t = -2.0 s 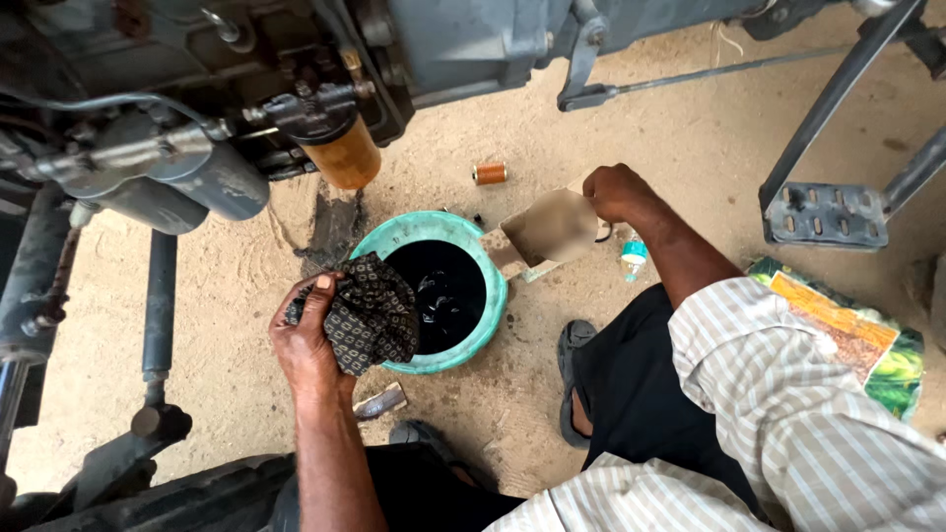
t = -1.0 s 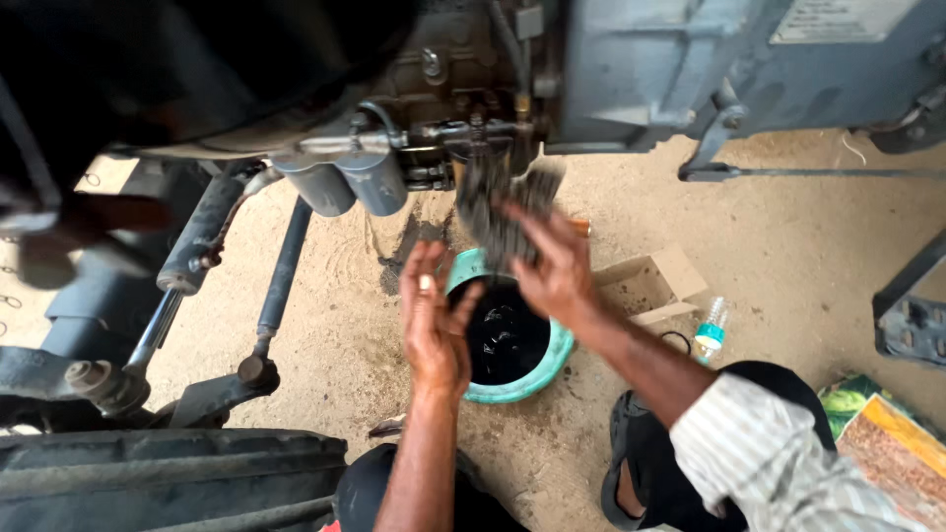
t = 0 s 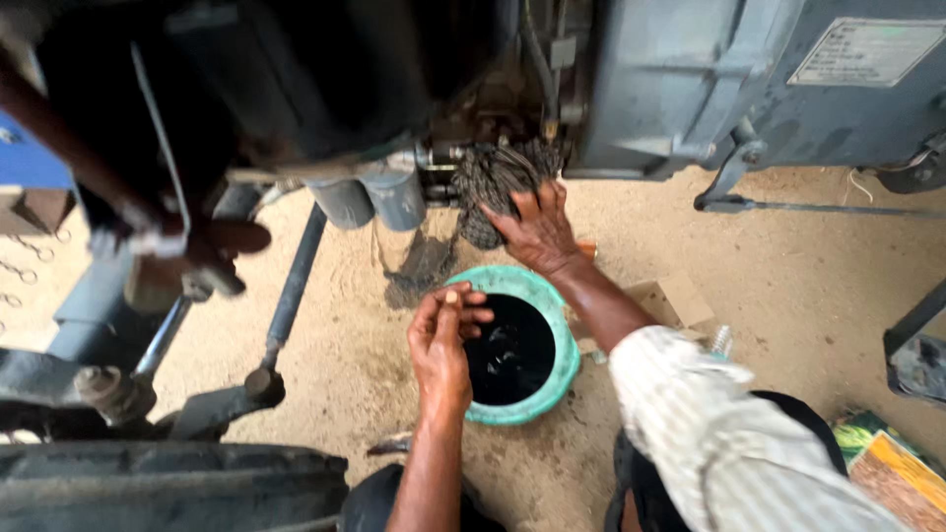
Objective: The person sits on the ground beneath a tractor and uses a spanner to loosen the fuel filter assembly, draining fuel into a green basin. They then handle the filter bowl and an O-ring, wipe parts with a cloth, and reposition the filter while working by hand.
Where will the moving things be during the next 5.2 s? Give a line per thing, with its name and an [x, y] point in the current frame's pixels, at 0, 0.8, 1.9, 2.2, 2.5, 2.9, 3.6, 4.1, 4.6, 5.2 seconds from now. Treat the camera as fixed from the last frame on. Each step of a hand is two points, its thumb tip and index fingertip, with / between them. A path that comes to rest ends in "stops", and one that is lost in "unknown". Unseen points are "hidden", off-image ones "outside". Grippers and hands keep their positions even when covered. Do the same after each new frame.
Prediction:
dark patterned cloth: [500, 180] [493, 235] [518, 227] [492, 294] [448, 291] [481, 287] [529, 203] [538, 232] [519, 242] [526, 227]
left hand: [449, 296]/[464, 289] [453, 286]/[472, 285] [447, 294]/[455, 286] [441, 285]/[455, 273] [442, 287]/[470, 259] [450, 302]/[457, 286] [451, 289]/[477, 273] [459, 284]/[479, 271] [445, 283]/[466, 269] [441, 285]/[462, 274]
right hand: [514, 240]/[487, 209] [518, 174]/[489, 173] [540, 186]/[523, 182] [496, 278]/[490, 279] [461, 333]/[461, 285] [482, 294]/[476, 274] [525, 197]/[550, 174] [546, 173]/[534, 170] [548, 172]/[523, 164] [519, 212]/[529, 187]

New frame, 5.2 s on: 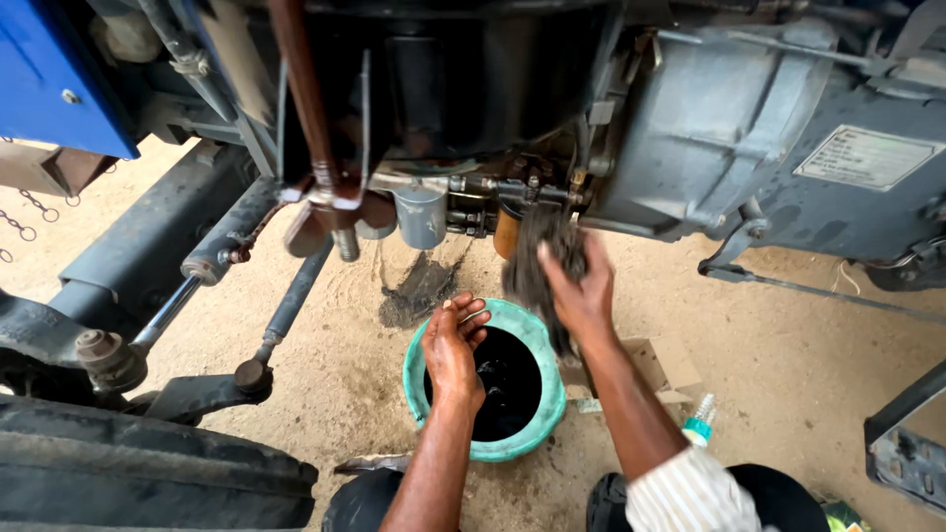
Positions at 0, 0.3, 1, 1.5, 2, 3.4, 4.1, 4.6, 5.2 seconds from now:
dark patterned cloth: [541, 263] [473, 201] [528, 234] [627, 351] [620, 357] [634, 351] [630, 353] stops
left hand: [449, 306]/[470, 298] [458, 310]/[480, 308] [468, 314]/[481, 313] [467, 320]/[477, 317] [473, 273]/[472, 260] [500, 204]/[478, 209] stops
right hand: [537, 248]/[549, 226] [491, 215]/[482, 165] [553, 266]/[533, 228] [643, 344]/[611, 316] [633, 349]/[611, 313] [639, 347]/[627, 305] [630, 350]/[619, 307] stops

